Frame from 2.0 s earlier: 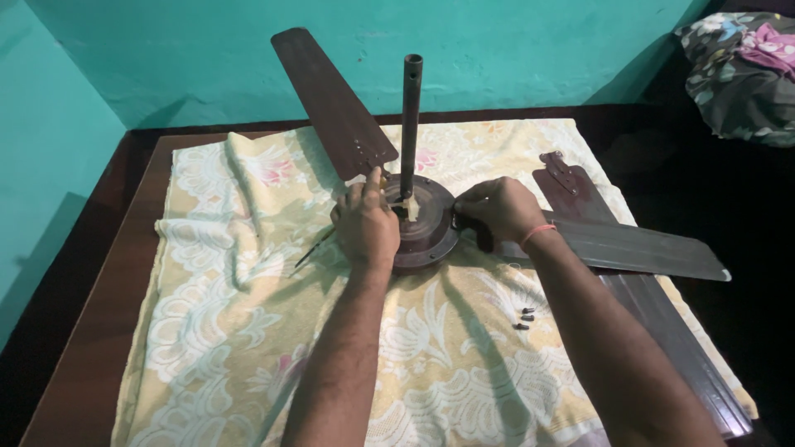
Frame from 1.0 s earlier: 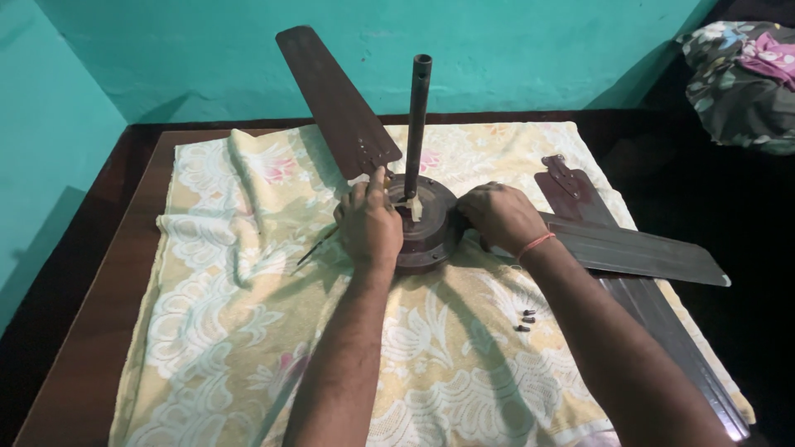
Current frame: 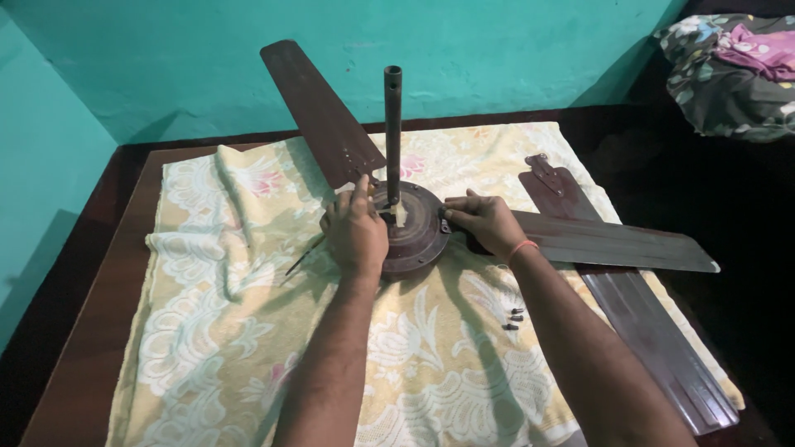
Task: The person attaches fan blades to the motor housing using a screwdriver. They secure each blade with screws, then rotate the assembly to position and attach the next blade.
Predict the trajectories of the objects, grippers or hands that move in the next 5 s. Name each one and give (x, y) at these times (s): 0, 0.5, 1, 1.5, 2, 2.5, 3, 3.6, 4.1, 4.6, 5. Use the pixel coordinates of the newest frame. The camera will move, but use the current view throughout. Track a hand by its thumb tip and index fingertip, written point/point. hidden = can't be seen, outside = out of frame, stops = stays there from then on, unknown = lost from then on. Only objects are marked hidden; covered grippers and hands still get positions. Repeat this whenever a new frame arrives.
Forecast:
yellow-handled screwdriver: (324, 236) (324, 237) (318, 249) (410, 135) (445, 152) (451, 155) (452, 156) (454, 158) (456, 158) stops
left hand: (371, 207)/(365, 178) (370, 207)/(364, 179) (357, 205)/(346, 176) (427, 134)/(406, 85) (453, 133)/(435, 100) (452, 130)/(443, 93) (455, 131)/(448, 96) (456, 134)/(451, 97) (458, 134)/(454, 93) (467, 142)/(466, 96) (463, 144)/(464, 97)

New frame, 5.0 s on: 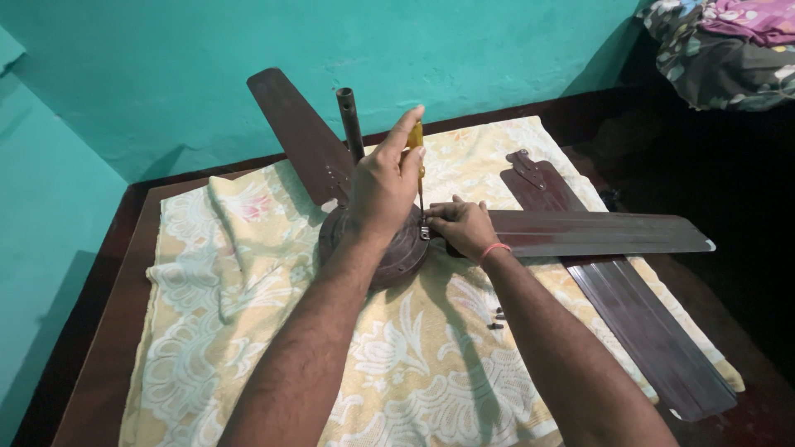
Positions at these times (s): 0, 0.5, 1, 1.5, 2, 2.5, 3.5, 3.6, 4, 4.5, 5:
left hand: (421, 150)/(415, 107) (422, 151)/(414, 108) (426, 147)/(419, 105) (430, 147)/(421, 105) (420, 142)/(414, 103) (419, 139)/(416, 107) (421, 135)/(416, 106) stops

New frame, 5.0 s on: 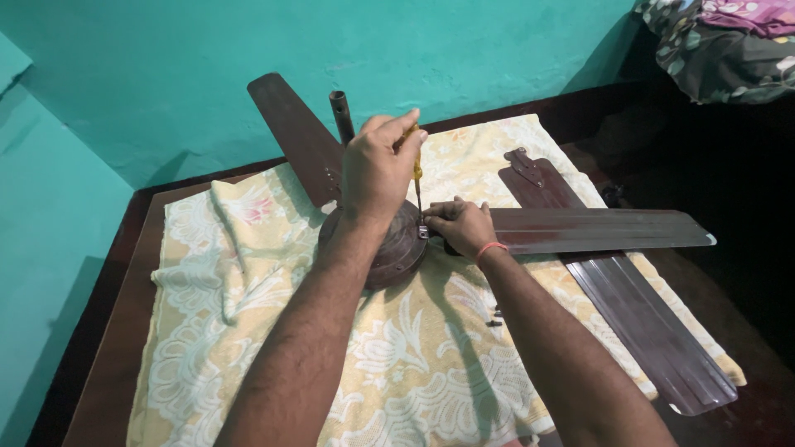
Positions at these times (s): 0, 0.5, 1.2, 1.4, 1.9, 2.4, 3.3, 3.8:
dark brown fan blade: (579, 230) (578, 229) (576, 228) (566, 229) (565, 231) (579, 200) (584, 195) (585, 193)
right hand: (426, 221)/(424, 221) (426, 221)/(424, 219) (439, 226)/(437, 214) (448, 239)/(445, 224) (462, 236)/(446, 238) (455, 230)/(456, 227) (455, 229)/(462, 227) (455, 229)/(454, 229)

